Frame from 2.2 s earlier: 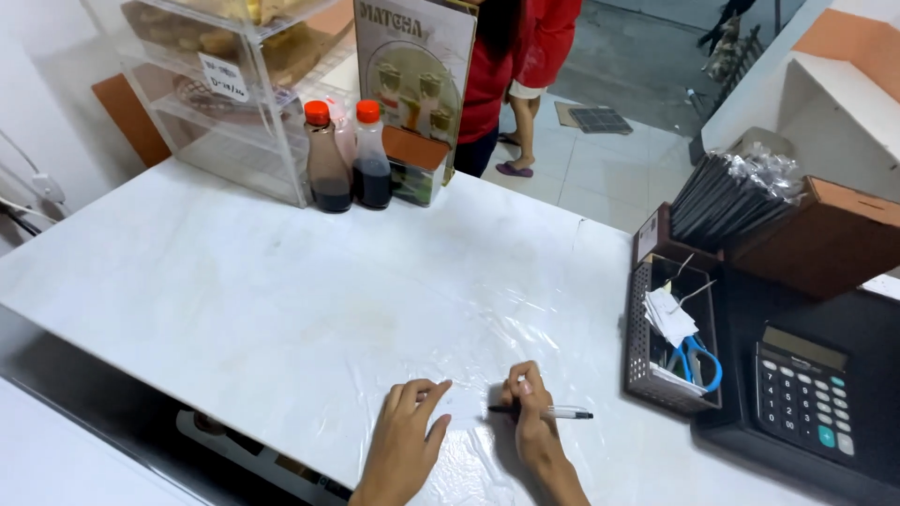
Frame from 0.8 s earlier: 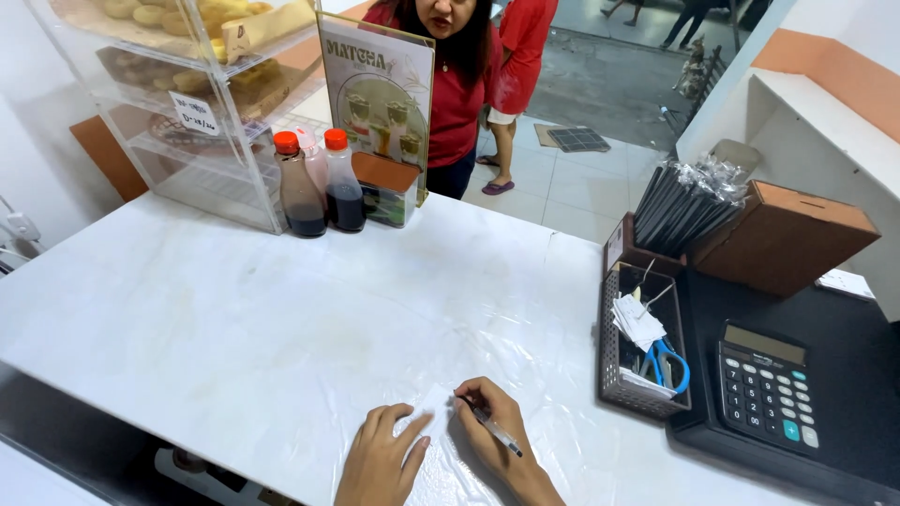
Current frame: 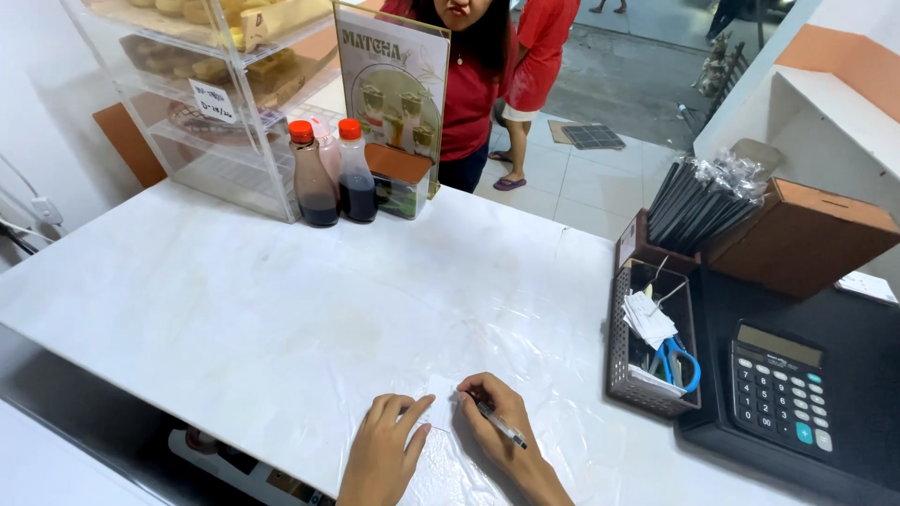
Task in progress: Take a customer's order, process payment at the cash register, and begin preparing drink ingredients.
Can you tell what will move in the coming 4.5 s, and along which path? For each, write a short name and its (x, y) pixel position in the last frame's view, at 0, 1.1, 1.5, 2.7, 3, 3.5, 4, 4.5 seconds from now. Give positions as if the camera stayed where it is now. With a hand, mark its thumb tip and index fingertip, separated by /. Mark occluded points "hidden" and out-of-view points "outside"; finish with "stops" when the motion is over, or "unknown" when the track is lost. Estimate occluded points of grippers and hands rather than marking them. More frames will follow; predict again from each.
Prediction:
clear and black ballpoint pen: (498, 423) (478, 428) (483, 430) (505, 425) (503, 419) (482, 424) (528, 417) (483, 401)
small white paper slip: (439, 402) (430, 408) (430, 410) (434, 429) (439, 436) (427, 436) (431, 445) (435, 454)
left hand: (428, 429)/(432, 397) (429, 435)/(430, 424) (419, 431)/(422, 424) (421, 433)/(420, 420) (431, 446)/(430, 432) (431, 446)/(438, 423) (431, 458)/(433, 431) (422, 486)/(425, 464)
right hand: (463, 397)/(462, 394) (445, 410)/(448, 403) (446, 419)/(445, 407) (474, 392)/(465, 389) (478, 384)/(463, 389) (455, 407)/(455, 393) (488, 378)/(483, 384) (438, 392)/(449, 421)

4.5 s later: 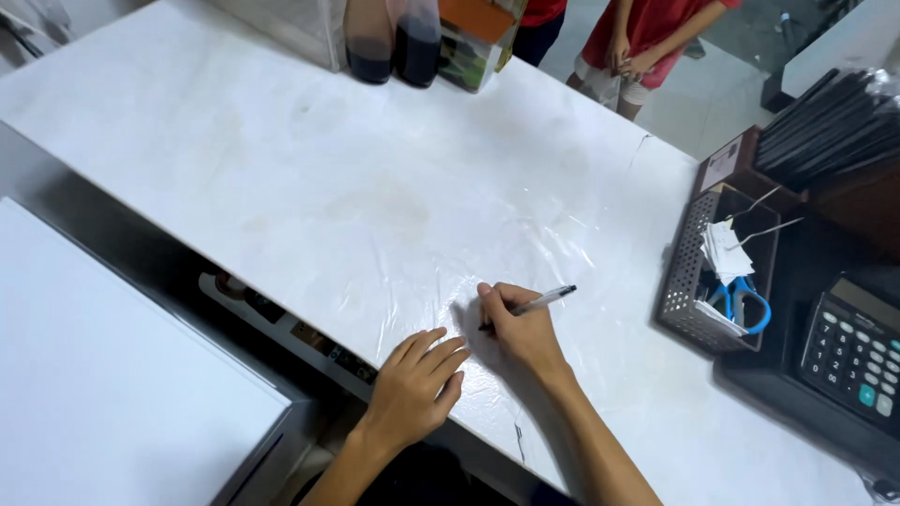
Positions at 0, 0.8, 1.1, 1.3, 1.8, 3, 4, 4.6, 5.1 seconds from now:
clear and black ballpoint pen: (530, 305) (522, 313) (515, 315) (515, 311) (573, 375) (613, 389) (608, 398) stops
yellow 500 banknote: hidden (547, 40) (547, 40) (547, 40) (547, 40) (615, 378) (589, 436) (580, 405) (582, 403)
left hand: (460, 373)/(465, 354) (467, 383)/(465, 364) (465, 382)/(462, 365) (467, 342)/(460, 347) (522, 171)/(534, 176) (495, 366)/(508, 353) (530, 446)/(553, 430) stops
right hand: (484, 288)/(490, 318) (477, 301)/(492, 329) (469, 312)/(485, 334) (475, 309)/(488, 332) (528, 348)/(541, 377) (564, 366)/(573, 399) (560, 385)/(579, 413) (563, 379)/(580, 408) (564, 384)/(587, 411)

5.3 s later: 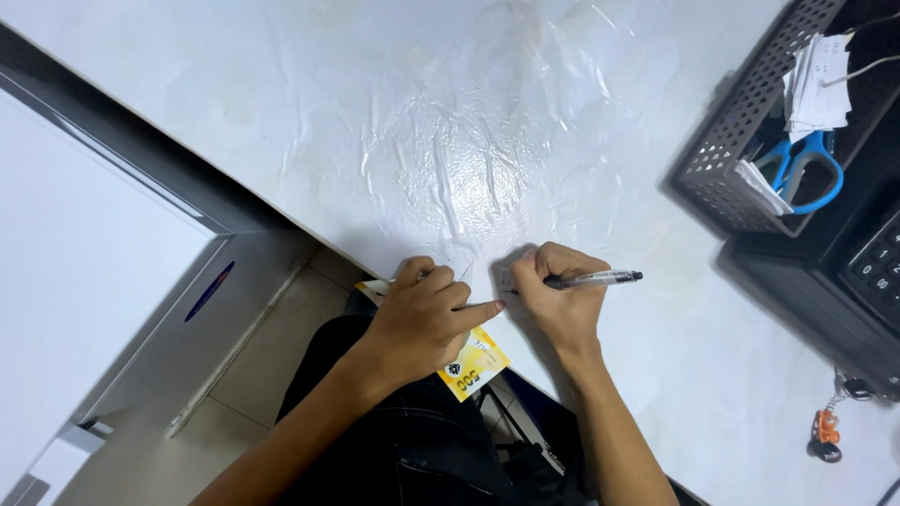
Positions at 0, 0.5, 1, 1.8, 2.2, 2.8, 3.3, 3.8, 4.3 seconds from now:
clear and black ballpoint pen: (577, 281) (592, 285) (583, 279) (584, 275) (586, 277) (571, 283) (576, 278) (607, 282) (613, 284)
right hand: (524, 258)/(542, 294) (534, 257)/(552, 294) (533, 256)/(547, 294) (536, 254)/(548, 287) (540, 259)/(554, 291) (518, 264)/(535, 297) (520, 263)/(541, 296) (543, 261)/(561, 299) (562, 256)/(568, 295)

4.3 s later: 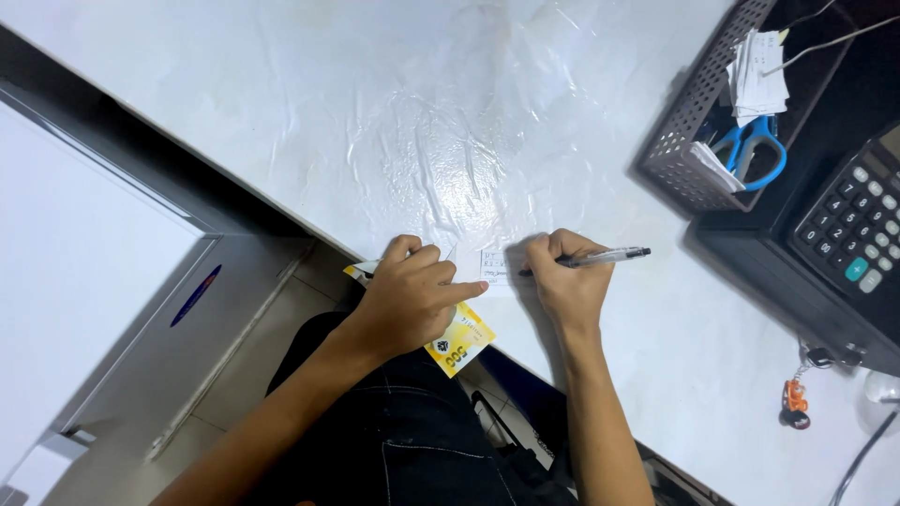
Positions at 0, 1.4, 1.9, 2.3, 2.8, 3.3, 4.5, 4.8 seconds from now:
clear and black ballpoint pen: (588, 259) (780, 352) outside (881, 367) outside (873, 377) (689, 368) (654, 300)
yellow 500 banknote: (440, 329) (437, 335) (416, 324) (500, 322) (509, 332) stops
left hand: (451, 292)/(483, 287) (440, 297)/(482, 292) (413, 290)/(458, 283) (507, 292)/(535, 291) (513, 300)/(544, 298) stops
right hand: (539, 236)/(547, 272) (786, 283)/(712, 278) outside outside outside outside/(891, 275) (690, 310)/(649, 290) (610, 261)/(592, 292)

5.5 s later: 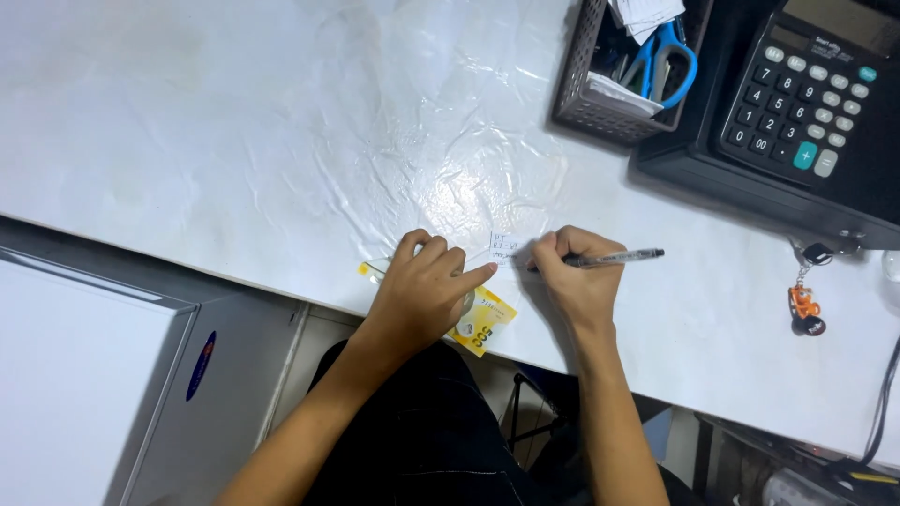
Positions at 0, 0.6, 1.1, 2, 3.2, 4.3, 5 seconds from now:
clear and black ballpoint pen: (598, 260) (592, 263) (602, 263) (594, 260) (597, 268) (720, 439) (854, 278)
small white paper slip: (512, 250) (512, 250) (512, 250) (512, 250) (512, 250) (503, 272) (535, 254)
yellow 500 banknote: (464, 313) (463, 317) (465, 317) (464, 316) (465, 315) (468, 314) (511, 310)
black cash drawer: (766, 201) (766, 201) (766, 201) (766, 201) (766, 201) (766, 201) (791, 225)
keys with orange keychain: (804, 295) (804, 295) (804, 295) (804, 295) (804, 295) (804, 295) (827, 247)
left hand: (464, 288)/(491, 269) (467, 295)/(511, 280) (469, 292)/(508, 279) (468, 293)/(508, 278) (459, 288)/(510, 277) (475, 288)/(507, 283) (543, 265)/(532, 248)
right hand: (543, 237)/(547, 271) (541, 240)/(542, 270) (546, 238)/(548, 271) (542, 234)/(543, 266) (542, 240)/(546, 274) (744, 402)/(705, 377) (849, 262)/(862, 274)

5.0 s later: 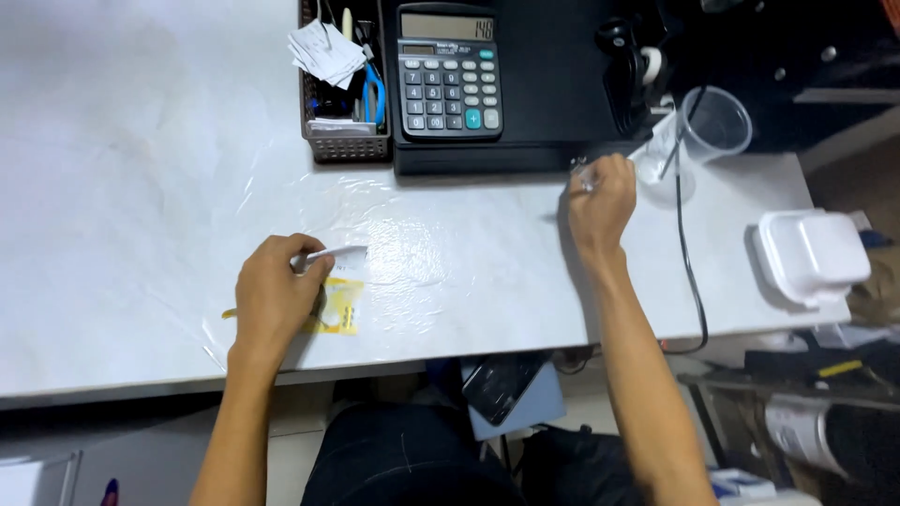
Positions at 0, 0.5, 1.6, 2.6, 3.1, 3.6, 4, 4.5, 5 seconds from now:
clear and black ballpoint pen: (589, 180) (605, 258) (635, 325) (631, 330) (644, 358) (660, 381) (648, 367) (645, 365) (625, 345)
small white paper slip: (342, 257) (461, 279) (331, 109) (341, 58) (325, 46) (325, 46) (325, 46) (325, 46) hidden
yellow 500 banknote: (321, 306) (449, 332) (298, 158) (326, 119) (360, 166) (416, 216) (459, 250) (466, 252) (467, 268)
black cash drawer: (517, 159) (521, 193) (532, 227) (536, 240) (531, 253) (535, 257) (527, 244) (525, 243) (521, 249)
keys with orange keychain: (579, 169) (592, 264) (605, 320) (607, 327) (617, 354) (622, 361) (608, 347) (613, 346) (615, 353)
left hand: (330, 258)/(320, 250) (457, 282)/(455, 244) (309, 99)/(316, 86) (324, 54)/(319, 32) (337, 148)/(356, 114) (393, 238)/(402, 217) (436, 276)/(451, 246) (433, 281)/(450, 253) (435, 291)/(456, 271)
right hand: (581, 171)/(590, 175) (597, 265)/(609, 271) (595, 318)/(609, 320) (598, 321)/(610, 325) (608, 349)/(621, 352) (612, 363)/(628, 368) (607, 349)/(626, 346) (612, 357)/(637, 312) (616, 375)/(636, 326)

